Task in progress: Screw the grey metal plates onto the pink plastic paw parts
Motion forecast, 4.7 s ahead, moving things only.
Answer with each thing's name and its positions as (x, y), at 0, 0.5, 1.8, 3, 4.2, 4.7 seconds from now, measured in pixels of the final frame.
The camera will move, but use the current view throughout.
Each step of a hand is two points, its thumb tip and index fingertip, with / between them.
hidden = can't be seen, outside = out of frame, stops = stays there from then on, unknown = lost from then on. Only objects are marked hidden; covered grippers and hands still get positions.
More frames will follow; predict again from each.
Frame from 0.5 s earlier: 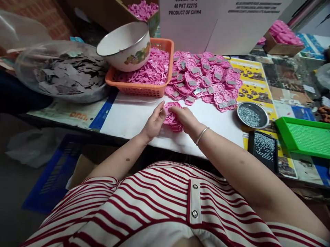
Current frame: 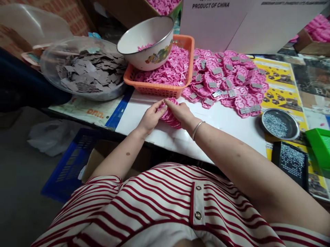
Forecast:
stack of pink plastic paw parts: (171, 113) (171, 115) (162, 114) (157, 114) (156, 115) (151, 114)
left hand: (169, 105)/(168, 99) (173, 113)/(168, 100) (146, 111)/(140, 101) (133, 108)/(130, 106) (172, 129)/(166, 115) (176, 134)/(175, 123)

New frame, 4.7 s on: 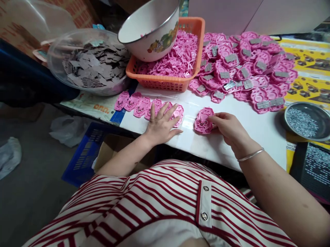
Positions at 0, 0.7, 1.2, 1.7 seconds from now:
stack of pink plastic paw parts: (155, 109) (164, 112) stops
left hand: (181, 131)/(180, 119) (181, 129)/(175, 116) (192, 138)/(189, 124) (190, 135)/(187, 122)
right hand: (204, 116)/(208, 118) (214, 129)/(216, 119) (219, 131)/(223, 119) (223, 133)/(226, 121)

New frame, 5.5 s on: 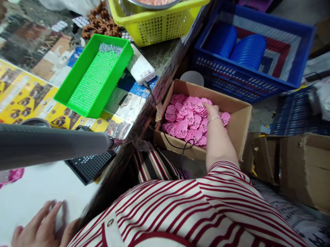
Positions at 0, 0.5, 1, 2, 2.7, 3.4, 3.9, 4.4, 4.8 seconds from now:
stack of pink plastic paw parts: hidden (208, 105) (223, 99) hidden (28, 197) (47, 179) (53, 174) (48, 177) (47, 178)

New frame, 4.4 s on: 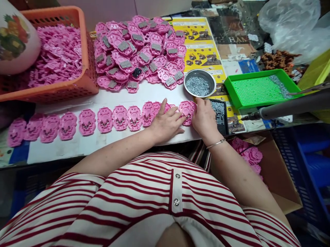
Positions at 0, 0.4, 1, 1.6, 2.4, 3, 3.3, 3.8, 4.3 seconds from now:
stack of pink plastic paw parts: (174, 113) (173, 114) (166, 113) (160, 115) (158, 114) (160, 113) (161, 115) (163, 116) (154, 103)
left hand: (183, 127)/(185, 118) (184, 125)/(182, 120) (182, 122)/(178, 118) (160, 127)/(159, 104) (157, 129)/(159, 98) (157, 126)/(160, 98) (159, 128)/(165, 100) (160, 128)/(169, 102) (156, 116)/(159, 90)
right hand: (197, 109)/(194, 99) (196, 108)/(192, 103) (191, 116)/(192, 111) (173, 124)/(174, 113) (166, 110)/(167, 103) (172, 112)/(171, 103) (170, 111)/(170, 105) (171, 111)/(170, 105) (172, 113)/(171, 107)

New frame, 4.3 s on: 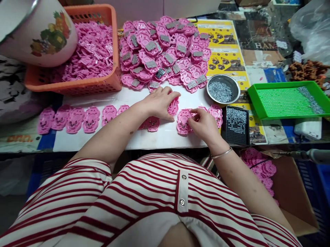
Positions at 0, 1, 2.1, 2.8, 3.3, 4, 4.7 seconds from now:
stack of pink plastic paw parts: (172, 106) (175, 103) (159, 100) (157, 96) (149, 96) hidden hidden
pink plastic paw part: (184, 122) (177, 129) (174, 129) (174, 129) (174, 129) (189, 121) (186, 121)
pink plastic paw part: hidden hidden (179, 99) (184, 94) stops
left hand: (173, 120)/(179, 95) (172, 117)/(178, 89) (184, 149)/(182, 122) (160, 102)/(158, 100) (158, 102)/(152, 98) (172, 135)/(176, 116) (188, 138)/(190, 120)
right hand: (191, 119)/(189, 112) (182, 125)/(181, 118) (177, 105)/(183, 102) (165, 109)/(166, 107) (180, 110)/(182, 102) (188, 133)/(190, 123) (196, 135)/(203, 122)

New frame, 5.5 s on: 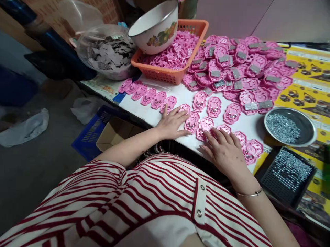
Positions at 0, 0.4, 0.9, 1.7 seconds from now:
left hand: (191, 132)/(190, 116) (192, 136)/(194, 120) (191, 129)/(190, 111) (146, 93)/(143, 87)
right hand: (203, 146)/(206, 132) (204, 152)/(210, 134) (196, 143)/(206, 126) (161, 120)/(161, 107)

